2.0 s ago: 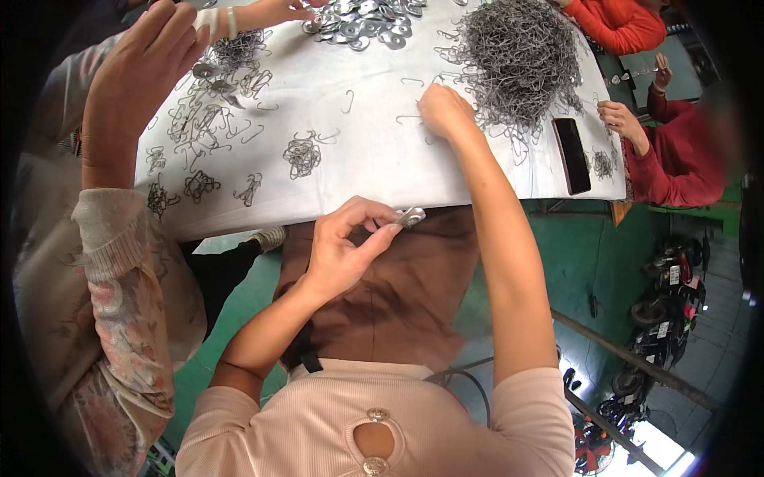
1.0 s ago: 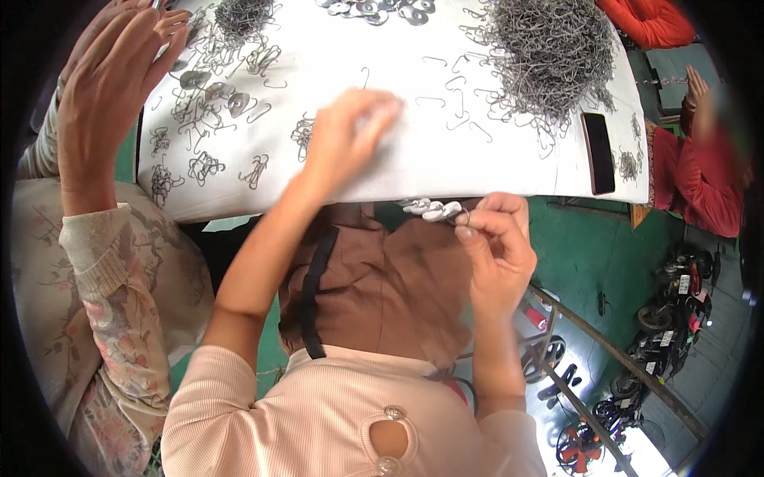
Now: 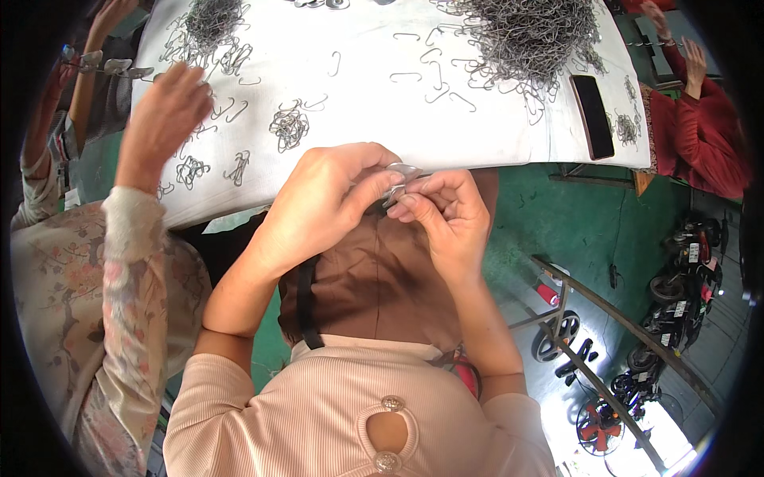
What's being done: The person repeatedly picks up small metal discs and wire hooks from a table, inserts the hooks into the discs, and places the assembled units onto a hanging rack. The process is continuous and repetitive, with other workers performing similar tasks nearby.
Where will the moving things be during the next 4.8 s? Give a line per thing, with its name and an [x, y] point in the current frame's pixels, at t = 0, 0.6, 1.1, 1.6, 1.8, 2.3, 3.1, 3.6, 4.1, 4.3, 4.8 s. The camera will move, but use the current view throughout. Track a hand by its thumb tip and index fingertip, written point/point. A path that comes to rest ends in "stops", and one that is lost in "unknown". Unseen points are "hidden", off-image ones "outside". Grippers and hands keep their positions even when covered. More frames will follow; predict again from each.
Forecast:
long chain of metal discs and hooks: [395, 194] [402, 193] [400, 185] [408, 179] [408, 175] [410, 177] [424, 169] [408, 189] [413, 174] [403, 175] [406, 194]
shiny metal disc: [402, 171] [403, 191] [401, 183] [408, 176] [408, 173] hidden hidden hidden hidden hidden hidden
wire hook: [430, 54] [427, 55] [430, 104] [416, 171] [416, 159] hidden hidden hidden hidden hidden hidden
shiny metal disc: hidden hidden hidden hidden hidden hidden [425, 158] [410, 172] [413, 169] [404, 173] [407, 191]
left hand: [389, 177]/[389, 169] [391, 199]/[396, 187] [387, 192]/[399, 174] [393, 186]/[401, 164] [393, 184]/[403, 163] [340, 44]/[347, 29] [405, 164]/[407, 153] [398, 187]/[396, 173] [397, 185]/[396, 165] [389, 188]/[388, 172] [388, 206]/[391, 189]
right hand: [407, 195]/[418, 186] [429, 53]/[432, 47] [437, 109]/[435, 106] [426, 173]/[425, 172] [425, 168]/[424, 165] [425, 188]/[435, 180] [418, 187]/[428, 181] [418, 193]/[427, 188] [411, 189]/[424, 185] [440, 155]/[452, 149] [422, 34]/[436, 34]

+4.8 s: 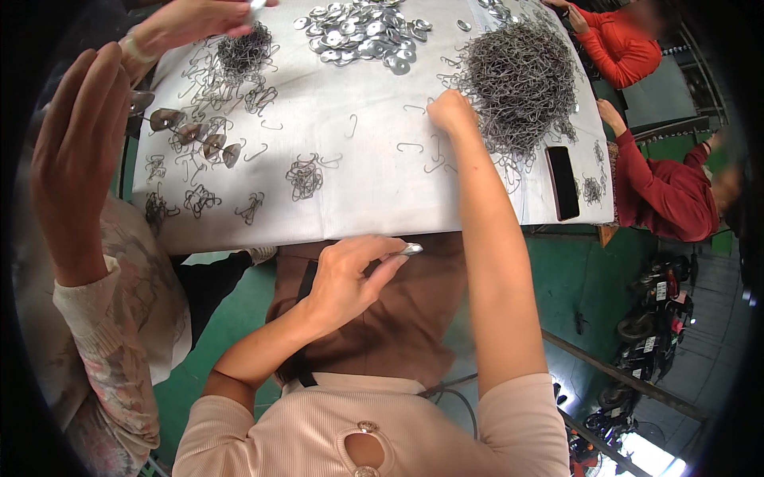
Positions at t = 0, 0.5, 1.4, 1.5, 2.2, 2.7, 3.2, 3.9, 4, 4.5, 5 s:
long chain of metal discs and hooks: [411, 250] [410, 246] [417, 244] [412, 247] [411, 243] [411, 248] [404, 264] [413, 262] [412, 255] [419, 244] [433, 250]
wire hook: hidden [451, 209] [437, 254] [430, 256] hidden hidden hidden hidden hidden hidden hidden
shiny metal disc: hidden hidden hidden [406, 53] [417, 227] [413, 245] [407, 264] [415, 263] [414, 254] [421, 241] hidden
wire hook: [409, 145] [409, 145] [409, 145] [409, 145] [409, 145] [409, 145] [409, 145] [412, 149] [411, 150] [468, 252] hidden
left hand: [394, 260]/[398, 246] [398, 256]/[395, 245] [409, 68]/[409, 60] [406, 69]/[408, 58] [405, 234]/[404, 226] [398, 256]/[397, 249] [392, 276]/[392, 265] [399, 273]/[398, 263] [398, 266]/[398, 257] [406, 250]/[407, 241] [412, 249]/[414, 237]
right hand: [426, 104]/[437, 105] [456, 205]/[452, 202] [428, 260]/[436, 255] [420, 262]/[429, 257] [415, 252]/[420, 249] [441, 208]/[444, 204] [419, 113]/[425, 111] [423, 142]/[423, 142] [416, 142]/[420, 143] [460, 256]/[453, 250] [435, 259]/[443, 255]

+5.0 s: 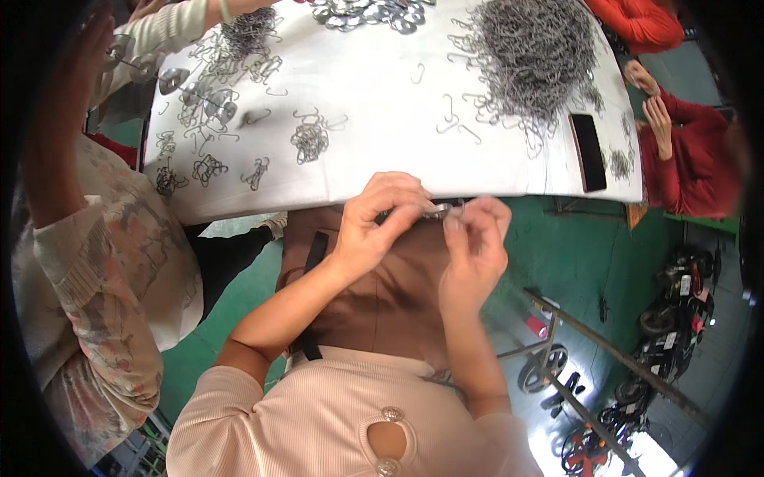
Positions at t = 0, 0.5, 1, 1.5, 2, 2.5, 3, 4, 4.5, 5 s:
long chain of metal discs and hooks: [441, 211] [412, 223] [403, 208] [420, 205] [422, 211] [425, 211] [430, 202] [534, 240] [615, 356] [549, 475]
shiny metal disc: hidden hidden [420, 146] [438, 200] [431, 209] [427, 211] [434, 207] [623, 277] hidden hidden
wire hook: hidden hidden hidden hidden hidden [481, 92] [468, 111] [647, 305] hidden hidden
left hand: [418, 210]/[420, 197] [402, 32]/[404, 20] [409, 143]/[411, 142] [421, 204]/[423, 197] [411, 217]/[415, 208] [408, 219]/[410, 212] [418, 214]/[417, 207] [292, 364]/[390, 401] unknown
right hand: [443, 221]/[451, 217] [422, 234]/[434, 229] [421, 220]/[431, 215] [425, 217]/[433, 212] [456, 105]/[458, 104] [475, 97]/[476, 94] [466, 117]/[468, 116] [643, 303]/[650, 297] unknown

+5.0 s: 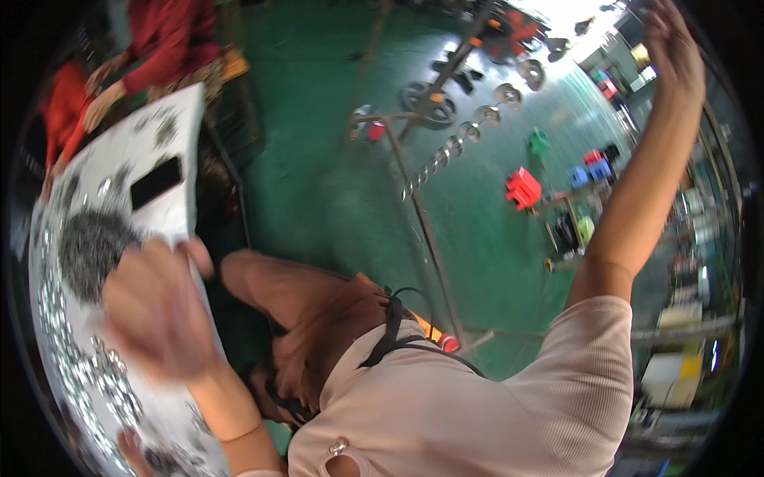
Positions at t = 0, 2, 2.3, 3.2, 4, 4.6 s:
long chain of metal discs and hooks: [487, 117] [622, 225] [618, 232] [613, 227] [627, 224] [580, 241]
left hand: [151, 269]/[166, 293] [175, 268]/[180, 267] [176, 261]/[181, 262] [178, 262]/[183, 263] [185, 264]/[188, 267] [187, 265]/[190, 266]

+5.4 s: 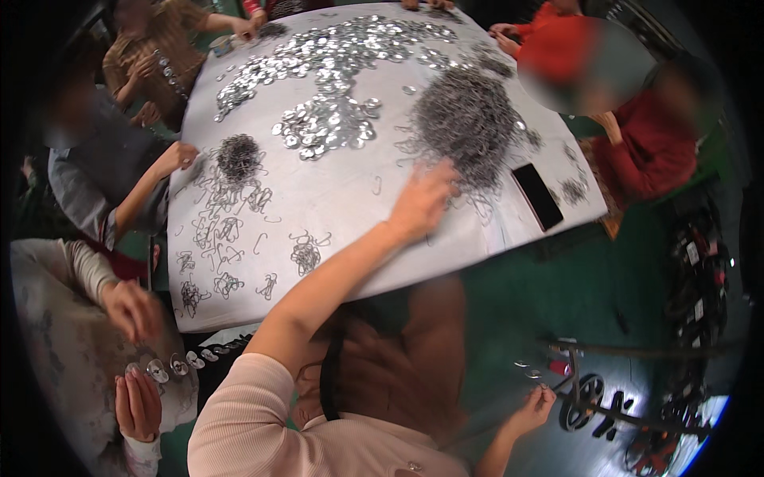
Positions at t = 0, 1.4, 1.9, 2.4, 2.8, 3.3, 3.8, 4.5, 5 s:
short chain of metal discs and hooks: [529, 371] [425, 318] [406, 308] [401, 302] [407, 297] [400, 298] [392, 294] [397, 287] [398, 295]
shiny metal disc: hidden [363, 165] [395, 231] [404, 284] [409, 288] [400, 296] [393, 293] hidden hidden
wire hook: hidden hidden hidden hidden hidden [476, 204] [432, 249] [414, 283] [411, 288]
left hand: [438, 201]/[446, 193] [366, 165]/[357, 159] [390, 221]/[392, 216] [400, 288]/[404, 276] [396, 294]/[407, 279] [387, 304]/[400, 288] [384, 303]/[382, 278] [362, 243]/[359, 226] [346, 211]/[341, 202]
right hand: [536, 390]/[537, 388] [436, 327]/[440, 321] [414, 312]/[418, 307] [411, 303]/[415, 299] [411, 302]/[416, 297] [477, 207]/[481, 206] [434, 255]/[430, 250] [412, 292]/[418, 287] [408, 299]/[413, 296]

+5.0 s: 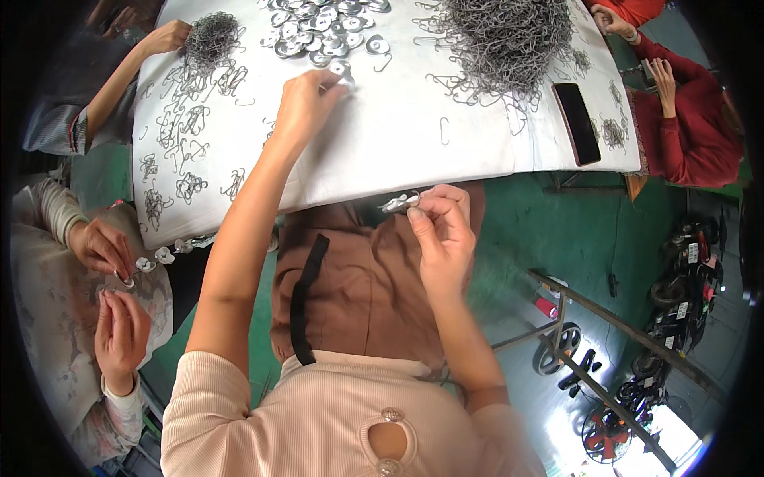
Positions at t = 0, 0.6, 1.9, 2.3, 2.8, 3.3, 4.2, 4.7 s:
shiny metal disc: [340, 72] [405, 187] [407, 192] hidden hidden hidden hidden hidden
shiny metal disc: hidden [335, 70] [335, 70] [335, 70] [396, 118] [411, 180] [377, 200] [400, 200]
wire hook: hidden hidden hidden hidden hidden hidden [450, 39] [470, 125]
left hand: [344, 92]/[339, 81] [390, 194]/[397, 184] [388, 201]/[389, 194] [348, 98]/[337, 88] [391, 114]/[391, 102] [402, 187]/[409, 170] [379, 215]/[390, 194] [389, 212]/[397, 191]
right hand: [409, 211]/[416, 208] [404, 209]/[410, 202] [424, 187]/[423, 185] [426, 199]/[432, 194] [419, 203]/[425, 198] [422, 199]/[429, 193] [457, 45]/[458, 42] [471, 134]/[466, 129]

